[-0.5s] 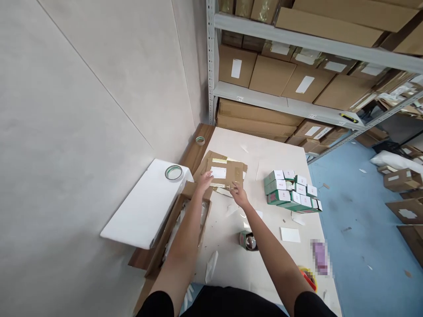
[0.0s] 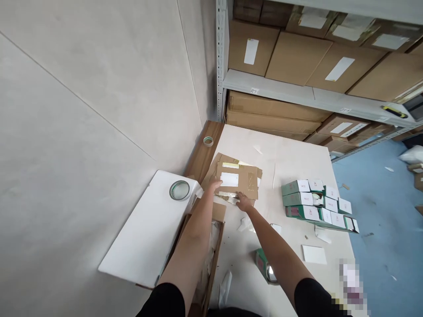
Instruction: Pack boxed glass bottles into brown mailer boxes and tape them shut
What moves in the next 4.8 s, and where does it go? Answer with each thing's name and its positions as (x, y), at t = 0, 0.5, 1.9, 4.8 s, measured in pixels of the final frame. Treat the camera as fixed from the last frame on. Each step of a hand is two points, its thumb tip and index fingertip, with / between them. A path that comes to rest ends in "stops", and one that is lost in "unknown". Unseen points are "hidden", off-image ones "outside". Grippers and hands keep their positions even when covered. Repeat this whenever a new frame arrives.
small brown mailer box: (238, 181) (237, 181) (322, 261) (297, 296)
right hand: (238, 204)/(236, 193) (238, 209)/(237, 196) (383, 308)/(373, 287) (338, 312)/(325, 281)

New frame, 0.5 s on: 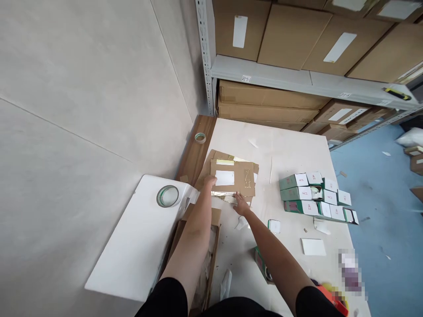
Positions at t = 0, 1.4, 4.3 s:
small brown mailer box: (233, 178) (322, 259) (297, 292)
left hand: (218, 180)/(216, 177) (291, 270)/(281, 245) (278, 302)/(263, 276)
right hand: (235, 207)/(233, 194) (384, 304)/(374, 281) (338, 306)/(325, 275)

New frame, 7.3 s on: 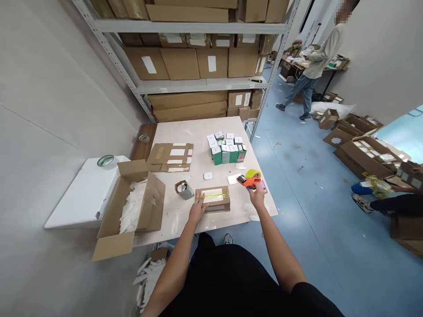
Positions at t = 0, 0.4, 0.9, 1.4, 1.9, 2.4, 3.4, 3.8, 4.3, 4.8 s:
orange and blue tape dispenser: (251, 180) (220, 193) (220, 195) (218, 195) (215, 195) (218, 197) (206, 197) (206, 196) (214, 198) (237, 194)
left hand: (207, 203)/(204, 193) (208, 204)/(205, 195) (208, 206)/(206, 191) (205, 200)/(206, 198) (194, 194)/(196, 193) (194, 194)/(193, 195) (195, 203)/(190, 198) (202, 214)/(203, 189) (203, 213)/(207, 190) (200, 211)/(204, 189)
right hand: (248, 187)/(249, 184) (220, 201)/(221, 195) (220, 203)/(220, 197) (220, 203)/(219, 197) (219, 199)/(216, 192) (219, 195)/(220, 192) (206, 194)/(211, 193) (206, 194)/(213, 193) (213, 197)/(221, 194) (238, 193)/(245, 192)

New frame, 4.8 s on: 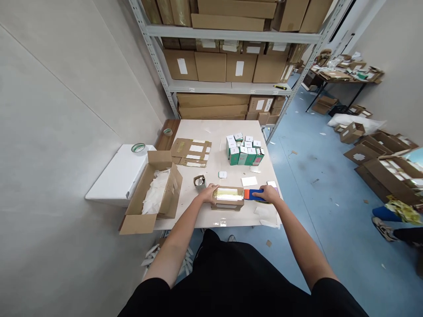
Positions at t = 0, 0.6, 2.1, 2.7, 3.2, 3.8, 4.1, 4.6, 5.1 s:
orange and blue tape dispenser: (254, 195) (259, 196) (264, 202) stops
small brown mailer box: (227, 197) (228, 197) (229, 197) (228, 197) (231, 185) (230, 195) (231, 188) (230, 191) (231, 196)
left hand: (215, 206)/(219, 186) (215, 206)/(220, 186) (216, 207)/(220, 186) (222, 195)/(216, 190) (215, 186)/(213, 184) (222, 201)/(215, 190) (220, 198)/(214, 187) (217, 199)/(215, 187) (226, 206)/(222, 195)
right hand: (254, 194)/(261, 194) (257, 196)/(264, 196) (261, 204)/(261, 197) (241, 192)/(241, 197) (246, 187)/(247, 189) (240, 197)/(245, 192) unknown

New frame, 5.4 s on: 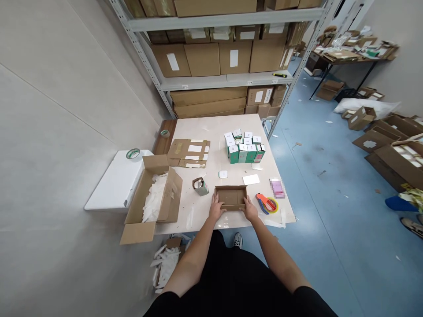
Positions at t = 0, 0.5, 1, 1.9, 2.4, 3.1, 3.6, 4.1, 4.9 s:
small brown mailer box: (231, 198) (228, 198) (201, 218) (181, 225) (182, 220) (179, 224) (175, 229) (148, 267) outside
white padding piece: hidden hidden hidden hidden hidden hidden (129, 218) outside outside
left hand: (228, 211)/(225, 204) (223, 212)/(223, 210) (202, 237)/(199, 235) (185, 246)/(181, 246) (185, 241)/(181, 240) (183, 244)/(179, 242) (179, 251)/(175, 249) (153, 292)/(148, 289) outside
right hand: (241, 209)/(242, 198) (237, 195)/(243, 184) (200, 197)/(201, 184) (168, 196)/(160, 189) (174, 195)/(169, 192) (164, 198)/(162, 197) (147, 202)/(149, 201) (99, 278)/(108, 272) outside

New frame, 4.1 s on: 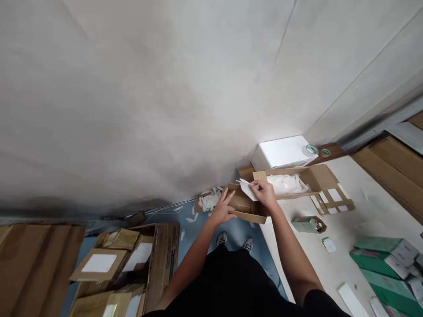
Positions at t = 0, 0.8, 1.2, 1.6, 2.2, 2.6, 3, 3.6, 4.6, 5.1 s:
small brown mailer box: (246, 204) (212, 196) (229, 202) (255, 214) (304, 253) (307, 252) (312, 259) stops
green bottle carton with pink label: (309, 225) (309, 225) (309, 225) (309, 225) (309, 225) (309, 225) (309, 225) (298, 210) (330, 233) (328, 260)
white padding piece: (248, 188) (197, 201) (218, 200) (259, 213) (350, 278) (349, 279) (357, 270) (344, 245) (344, 245) hidden
left hand: (236, 217)/(236, 212) (205, 216)/(203, 212) (221, 217)/(220, 214) (244, 226)/(244, 222) (297, 260)/(297, 256) (300, 256)/(305, 256) (300, 236)/(309, 237) (303, 214)/(304, 200) unknown
right hand: (251, 184)/(250, 185) (212, 193)/(208, 187) (240, 190)/(239, 182) (277, 206)/(280, 197) (353, 282)/(363, 275) (358, 291)/(368, 284) (342, 254)/(347, 249) (314, 212)/(307, 209) (354, 249)/(360, 256) (360, 286)/(369, 289)

